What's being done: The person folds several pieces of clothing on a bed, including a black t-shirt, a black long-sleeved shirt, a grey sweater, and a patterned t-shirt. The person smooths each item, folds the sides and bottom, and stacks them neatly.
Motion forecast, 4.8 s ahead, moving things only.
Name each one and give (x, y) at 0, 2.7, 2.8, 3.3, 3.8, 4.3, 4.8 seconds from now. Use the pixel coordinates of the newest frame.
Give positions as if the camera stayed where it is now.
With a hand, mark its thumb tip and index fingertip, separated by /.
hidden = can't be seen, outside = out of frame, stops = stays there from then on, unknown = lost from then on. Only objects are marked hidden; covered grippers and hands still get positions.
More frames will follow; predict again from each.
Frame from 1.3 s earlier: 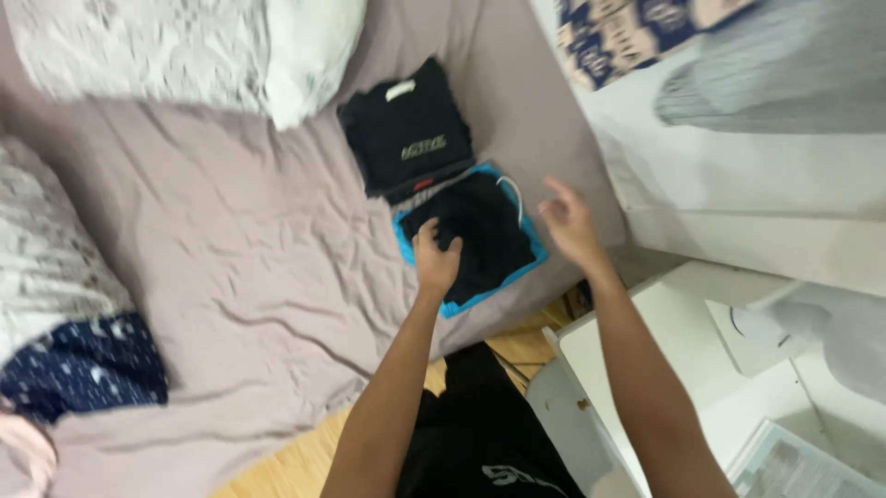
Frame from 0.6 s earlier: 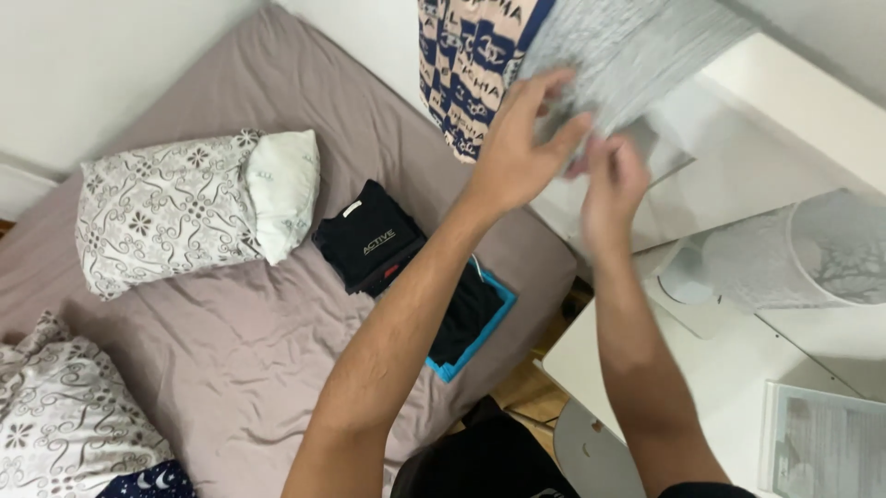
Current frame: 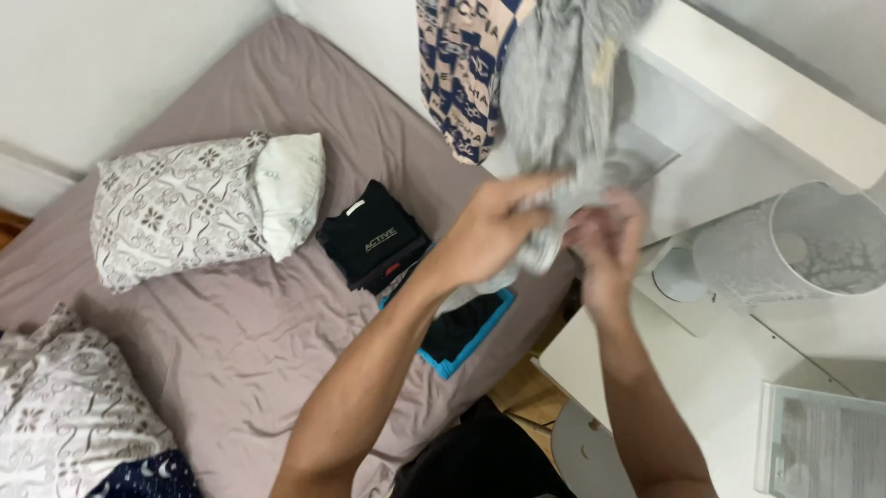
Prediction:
grey ribbed sweater: (561, 131) (230, 396) (245, 406) (343, 455) (309, 456) (336, 392) (344, 399)
left hand: (545, 208)/(566, 162) outside outside outside outside (226, 394)/(224, 391) (261, 417)/(242, 414)
right hand: (587, 224)/(607, 193) (182, 292)/(198, 282) (198, 306)/(216, 295) (365, 409)/(367, 406) (275, 358)/(286, 355) (296, 301)/(297, 299) (321, 351)/(306, 347)

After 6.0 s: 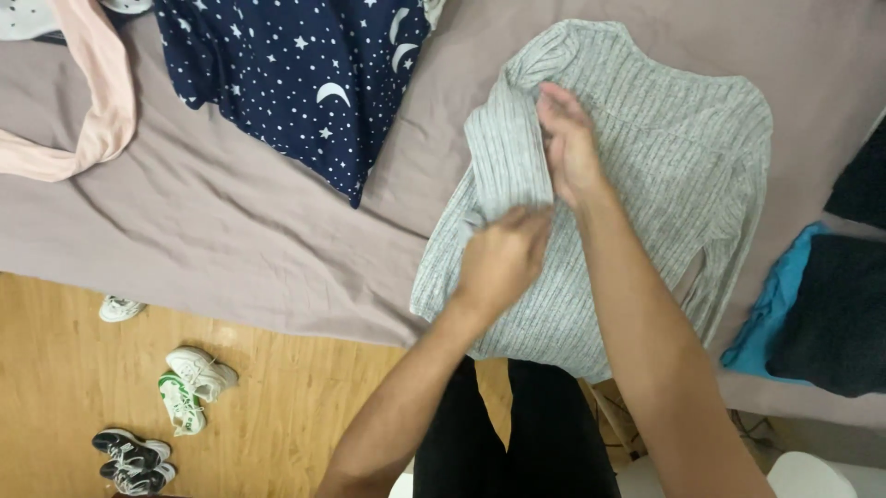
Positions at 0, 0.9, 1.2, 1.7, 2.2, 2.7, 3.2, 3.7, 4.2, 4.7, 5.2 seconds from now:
grey ribbed sweater: (609, 201) (629, 210) (618, 207) (619, 210) (613, 205) (614, 205) (613, 199) (605, 207) (603, 213) (607, 204) (588, 206)
left hand: (542, 225)/(550, 204) (521, 141)/(488, 115) (512, 164)/(515, 125) (541, 170)/(518, 110) (537, 186)/(524, 118) (510, 170)/(501, 124) (547, 152)/(556, 122) (568, 126)/(584, 84) (603, 194)/(618, 159) (488, 223)/(468, 203) (470, 223)/(467, 218)
right hand: (543, 100)/(539, 83) (581, 177)/(574, 156) (557, 91)/(558, 74) (592, 130)/(588, 129) (657, 237)/(662, 214) (708, 235)/(702, 225) (655, 238)/(667, 242) (694, 284)/(687, 278) (696, 303)/(687, 291) (452, 338)/(441, 290) (577, 128)/(553, 98)

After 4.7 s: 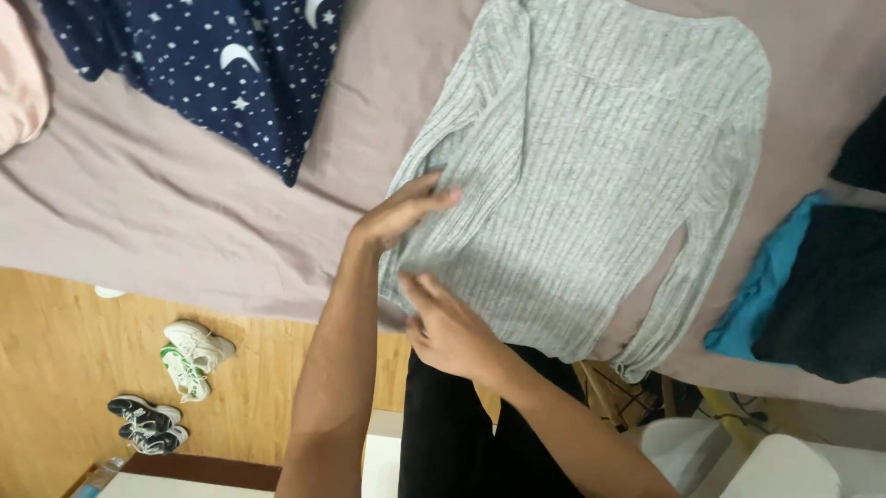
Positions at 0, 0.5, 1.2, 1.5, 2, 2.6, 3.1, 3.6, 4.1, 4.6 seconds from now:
grey ribbed sweater: (581, 173) (560, 175) (588, 165) (611, 169) (586, 173) (579, 171) (574, 175) (583, 182) stops
left hand: (455, 197)/(438, 176) (435, 197)/(434, 192) (405, 248)/(391, 235) (416, 247)/(392, 233) (701, 218)/(704, 190) (791, 196)/(713, 135) (696, 172)/(702, 151) (694, 150)/(694, 139) (566, 203)/(552, 181) (598, 285)/(615, 269)
right hand: (412, 320)/(401, 270) (548, 87)/(519, 53) (503, 134)/(521, 79) (565, 204)/(581, 162) (771, 228)/(801, 216) (674, 307)/(703, 275) (582, 331)/(612, 284) (531, 373)/(547, 339) (676, 177)/(716, 133) (651, 206)/(669, 170)

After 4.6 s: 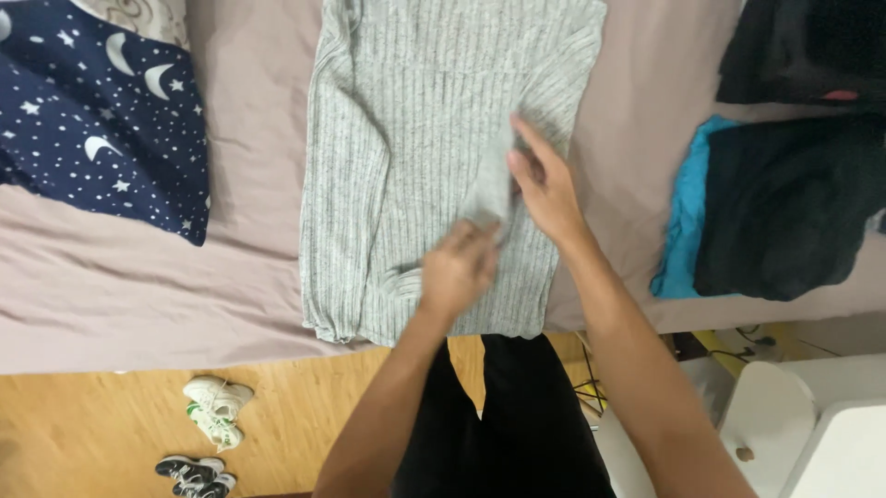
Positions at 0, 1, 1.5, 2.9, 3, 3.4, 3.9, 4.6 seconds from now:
grey ribbed sweater: (440, 152) (441, 166) (448, 170) (454, 205) (460, 202) (478, 177) (482, 175) (470, 126)
left hand: (489, 241)/(497, 222) (516, 319)/(505, 316) (347, 255)/(306, 240) (440, 325)/(446, 276) (448, 327)/(460, 276) (482, 339)/(483, 308) (582, 242)/(552, 199) (528, 142)/(521, 117)
right hand: (509, 155)/(515, 118) (540, 259)/(556, 234) (519, 270)/(557, 238) (410, 122)/(396, 60) (435, 131)/(425, 58) (491, 188)/(484, 156) (544, 260)/(574, 233) (465, 328)/(499, 269)

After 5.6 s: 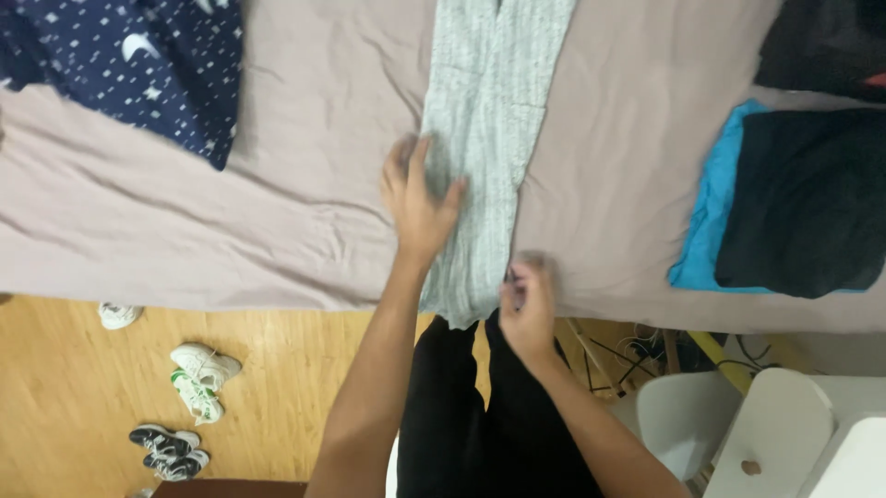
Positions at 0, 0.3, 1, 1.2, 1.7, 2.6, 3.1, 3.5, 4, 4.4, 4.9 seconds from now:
grey ribbed sweater: (485, 125) (490, 133) (493, 136) (495, 120) (506, 112) (503, 115) (494, 202) (489, 181) (463, 168) (427, 323) (590, 455)
left hand: (460, 182)/(425, 137) (446, 265)/(409, 220) (418, 178)/(434, 195) (414, 100)/(439, 126) (470, 146)/(465, 127) (444, 223)/(478, 170) (450, 194)/(464, 178) (439, 168)/(414, 146) (431, 245)/(433, 237) (371, 363)/(431, 309) (513, 391)/(534, 326)
right hand: (500, 287)/(507, 268) (482, 286)/(515, 253) (535, 206)/(527, 203) (517, 172)/(546, 119) (540, 182)/(535, 141) (525, 230)/(508, 173) (551, 197)/(541, 174) (489, 237)/(471, 187) (478, 221)/(467, 171) (488, 379)/(466, 298) outside/(806, 317)

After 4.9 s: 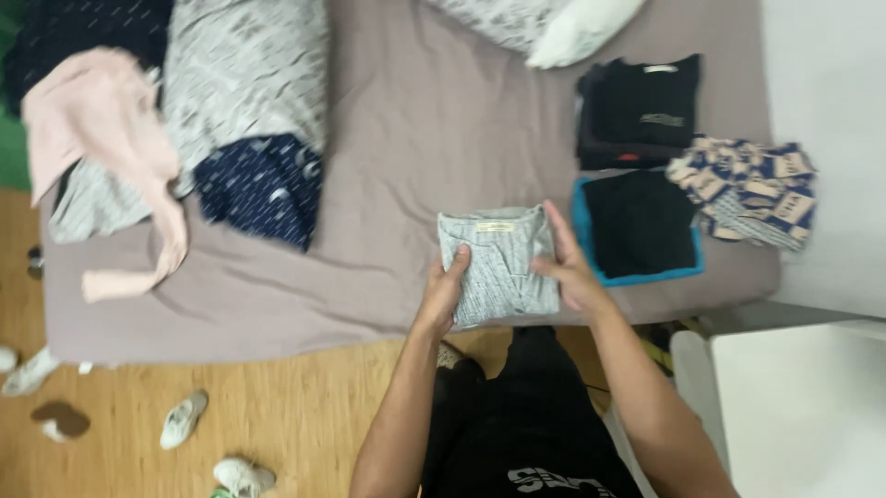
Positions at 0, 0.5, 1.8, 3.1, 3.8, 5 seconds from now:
grey ribbed sweater: (498, 263) (644, 157) (671, 95) (671, 95) (671, 95) hidden
navy and beige patterned garment: (748, 190) (748, 190) (748, 190) (523, 170) (417, 261) (476, 230)
left hand: (466, 246)/(474, 242) (630, 165)/(594, 129) (667, 143)/(673, 110) (398, 190)/(415, 168) (274, 284)/(303, 324) (353, 283)/(354, 249)
right hand: (531, 263)/(545, 203) (661, 157)/(674, 127) (717, 197)/(745, 173) (790, 123)/(772, 130) (573, 212)/(550, 193) (543, 204)/(515, 205)

